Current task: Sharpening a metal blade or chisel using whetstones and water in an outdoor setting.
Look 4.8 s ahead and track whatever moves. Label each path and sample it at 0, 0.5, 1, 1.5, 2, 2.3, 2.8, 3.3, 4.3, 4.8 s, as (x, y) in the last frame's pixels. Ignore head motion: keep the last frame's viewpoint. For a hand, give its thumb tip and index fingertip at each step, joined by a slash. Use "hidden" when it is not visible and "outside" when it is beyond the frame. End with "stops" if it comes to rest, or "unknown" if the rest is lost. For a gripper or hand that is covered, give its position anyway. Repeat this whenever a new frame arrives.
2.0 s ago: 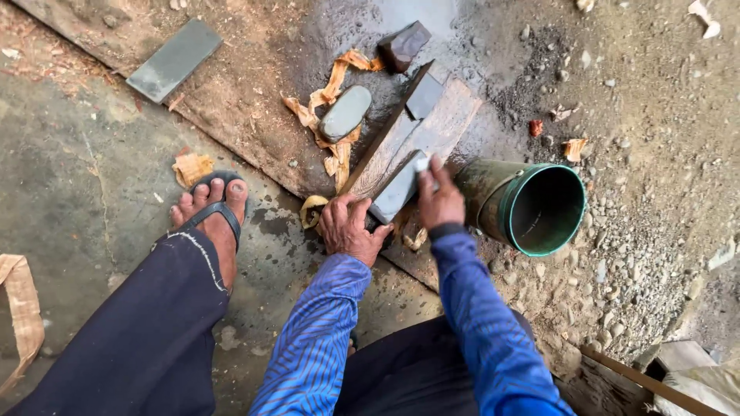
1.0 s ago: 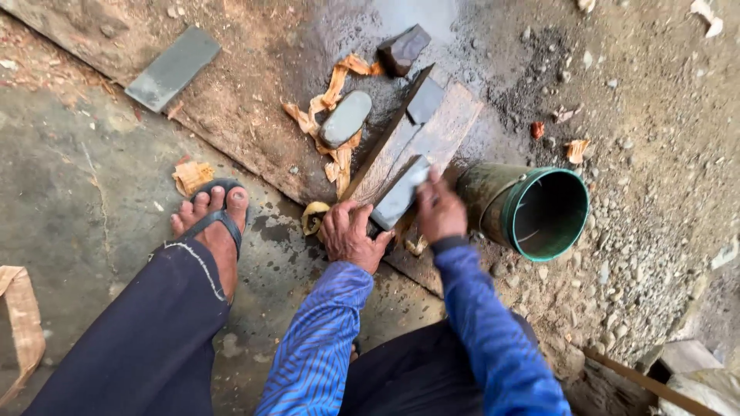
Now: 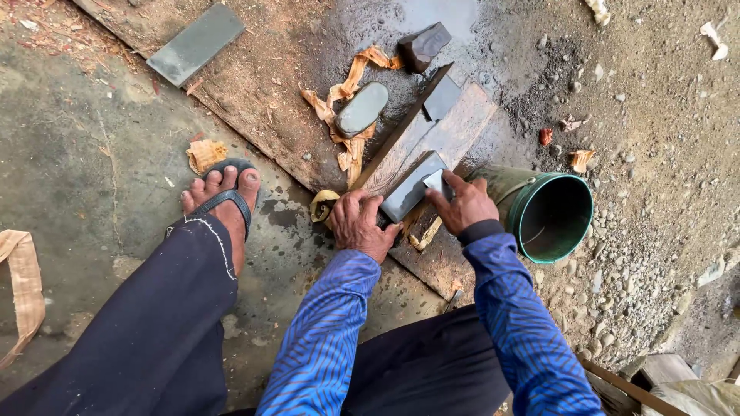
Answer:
wooden-handled metal chisel: (451, 199) (454, 205) (502, 283) (556, 299) (586, 343) (598, 359) (602, 393) (528, 333) (415, 241) (395, 292)
thick rectangular gray whetstone: (413, 187) (413, 187) (452, 131) (465, 129) stops
oval gray-green whetstone: (362, 109) (362, 109) (362, 109) (370, 100) (369, 115) (584, 230) (540, 244) (498, 257) (393, 211) (398, 213)
left hand: (396, 229)/(380, 200) (397, 231)/(380, 203) (450, 168)/(432, 126) (363, 128)/(338, 84) (377, 120)/(342, 122) (554, 248)/(533, 215) (506, 236)/(504, 225) (476, 273)/(468, 236) (359, 199)/(384, 233) (367, 213)/(397, 239)
right hand: (433, 190)/(446, 173) (435, 208)/(448, 185) (537, 241)/(521, 229) (626, 272)/(605, 253) (655, 331)/(634, 312) (668, 351)/(646, 332) (664, 383)/(642, 367) (578, 291)/(572, 263) (401, 234)/(418, 212) (386, 238)/(404, 226)

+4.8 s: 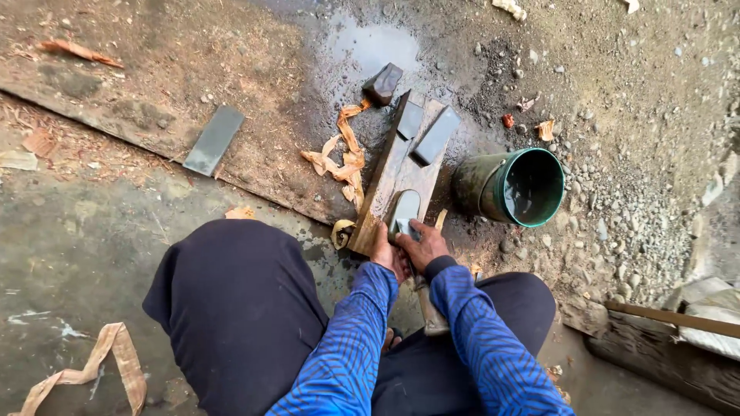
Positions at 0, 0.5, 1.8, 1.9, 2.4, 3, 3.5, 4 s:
wooden-handled metal chisel: (422, 281) (422, 275) (413, 270) (423, 242) (425, 273) (433, 277) (439, 240) (435, 259)
left hand: (379, 223)/(411, 237) (386, 218)/(408, 239) (386, 220)/(408, 234) (388, 220)/(408, 240) stops
right hand: (400, 239)/(413, 224) (401, 227)/(416, 215) (399, 220)/(408, 206) (404, 205)/(414, 193) (409, 220)/(421, 211) (417, 226)/(420, 218) (416, 210)/(426, 206) (415, 208)/(425, 206)

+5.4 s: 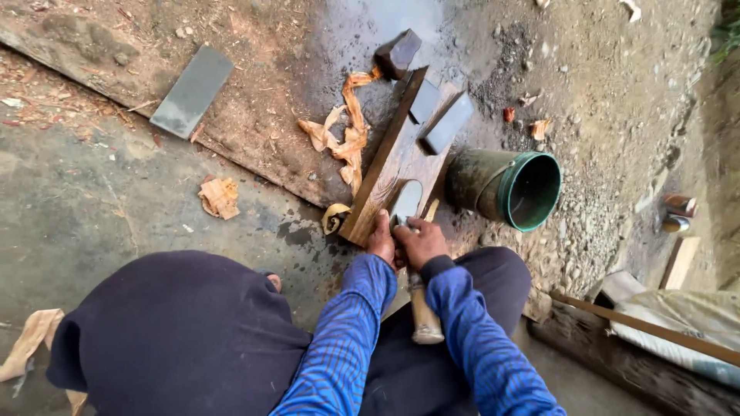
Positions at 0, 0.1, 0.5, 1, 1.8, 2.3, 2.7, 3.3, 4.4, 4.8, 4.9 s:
wooden-handled metal chisel: (416, 282) (423, 252) (423, 260) (427, 246) (418, 276) (420, 268) (423, 268) (423, 261) (420, 268) (424, 247) (419, 260)
right hand: (407, 223)/(412, 220) (411, 212)/(413, 211) (408, 213)/(412, 214) (413, 209)/(417, 209) (407, 215)/(412, 213) (405, 211)/(411, 211) (407, 207)/(413, 205) (407, 203)/(413, 201) (407, 211)/(414, 207) (405, 203)/(413, 197) (400, 206)/(409, 199)

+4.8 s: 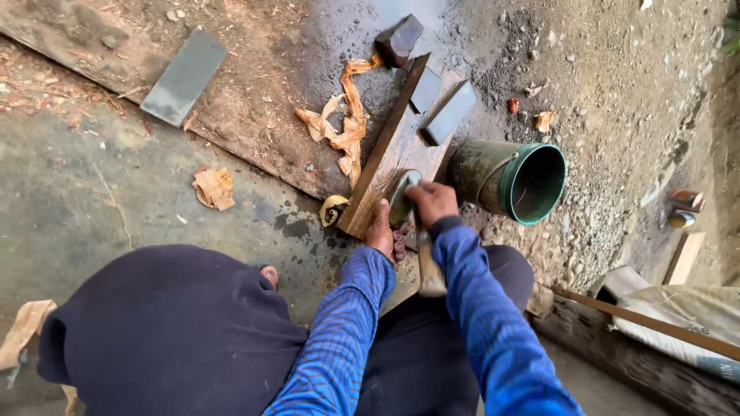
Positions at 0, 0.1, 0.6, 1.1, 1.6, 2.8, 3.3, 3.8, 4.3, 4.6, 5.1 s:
wooden-handled metal chisel: (424, 239) (419, 253) (426, 230) (418, 261) (424, 254) (433, 206) (433, 200) (436, 203) (411, 217) (417, 212) (413, 218)
left hand: (381, 201)/(396, 217) (380, 201)/(398, 214) (382, 202)/(401, 219) (381, 205)/(402, 220) (381, 198)/(400, 218) (396, 194)/(372, 176) (409, 231)/(387, 197) (405, 226)/(386, 194) (405, 218)/(385, 187) stops
right hand: (405, 196)/(413, 189) (400, 199)/(408, 191) (406, 192)/(411, 185) (403, 201)/(408, 192) (406, 199)/(412, 190) (432, 190)/(432, 170) (425, 196)/(430, 171) (423, 195)/(429, 174) (410, 204)/(415, 181) (416, 198)/(419, 177) (411, 205)/(416, 181)

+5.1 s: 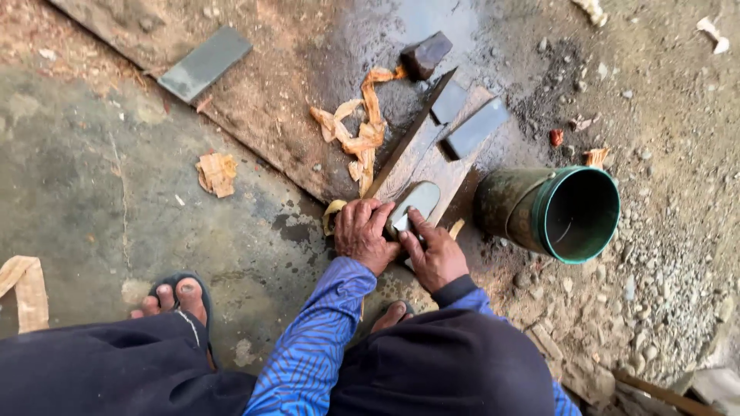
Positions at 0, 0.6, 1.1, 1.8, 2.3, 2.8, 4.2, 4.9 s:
wooden-handled metal chisel: (416, 240) (429, 225) (419, 236) (445, 212) (452, 205) (478, 237) (504, 227) (496, 233)
right hand: (415, 225)/(423, 204) (424, 215)/(431, 197) (417, 223)/(426, 202) (429, 212)/(438, 192) (435, 204)/(445, 185) (476, 206)/(466, 195) (423, 207)/(439, 197) (420, 219)/(429, 198)

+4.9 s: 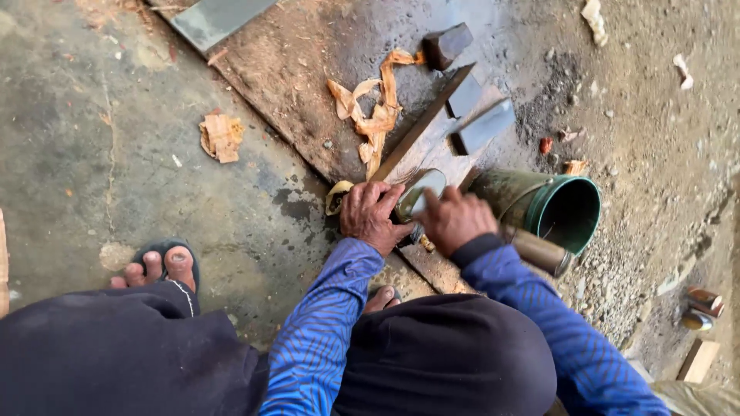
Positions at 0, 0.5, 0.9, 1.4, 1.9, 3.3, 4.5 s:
wooden-handled metal chisel: (495, 233) (490, 248) (506, 230) (493, 241) (441, 233) (447, 207) (497, 222)
right hand: (423, 211)/(432, 192) (421, 215)/(434, 193) (430, 217)/(431, 201) (424, 208)/(440, 196) (445, 192)/(446, 194) (429, 198)/(441, 182) (441, 197)/(452, 180)

